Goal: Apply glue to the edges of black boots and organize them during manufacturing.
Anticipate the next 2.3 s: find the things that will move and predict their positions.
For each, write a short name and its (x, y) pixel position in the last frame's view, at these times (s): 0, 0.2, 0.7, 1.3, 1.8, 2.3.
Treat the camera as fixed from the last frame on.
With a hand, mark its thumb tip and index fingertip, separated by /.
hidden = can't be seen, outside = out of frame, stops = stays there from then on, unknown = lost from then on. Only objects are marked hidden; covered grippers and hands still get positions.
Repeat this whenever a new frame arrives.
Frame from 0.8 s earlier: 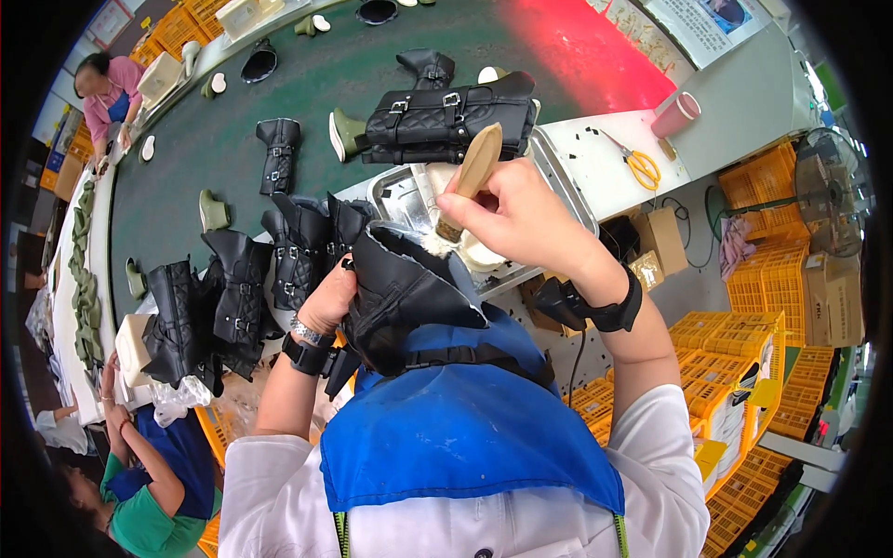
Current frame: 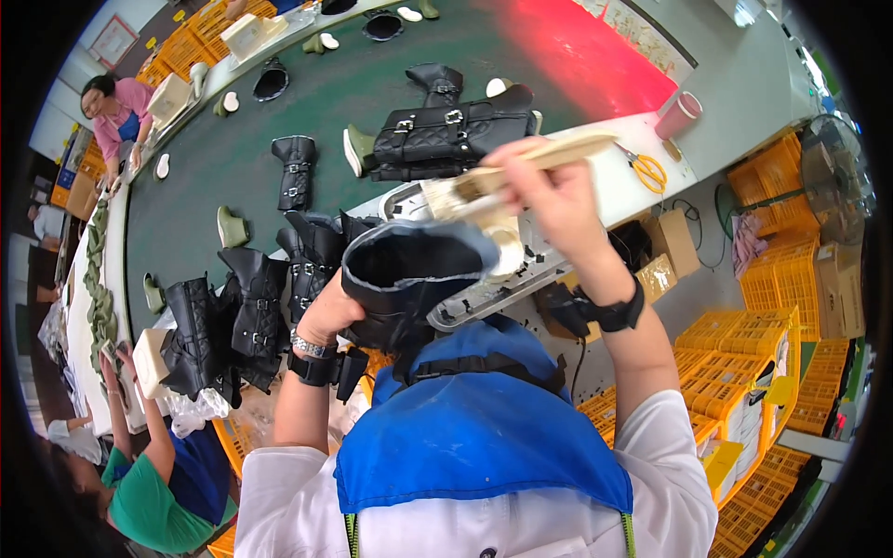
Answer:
black buckled boot upper: (412, 283) (391, 235) (379, 241) (359, 238) (297, 247) (281, 216)
wooden glue brush: (516, 170) (572, 185) (491, 272) (537, 200) (545, 211) (564, 220)
left hand: (371, 302)/(388, 255) (381, 292)/(364, 240) (362, 282)/(344, 240) (374, 293)/(331, 255) (267, 271)/(308, 234) (258, 256)/(297, 220)
right hand: (503, 165)/(486, 167) (572, 170)/(552, 176) (468, 278)/(462, 273) (511, 203)/(505, 197) (535, 205)/(525, 204) (546, 216)/(537, 215)

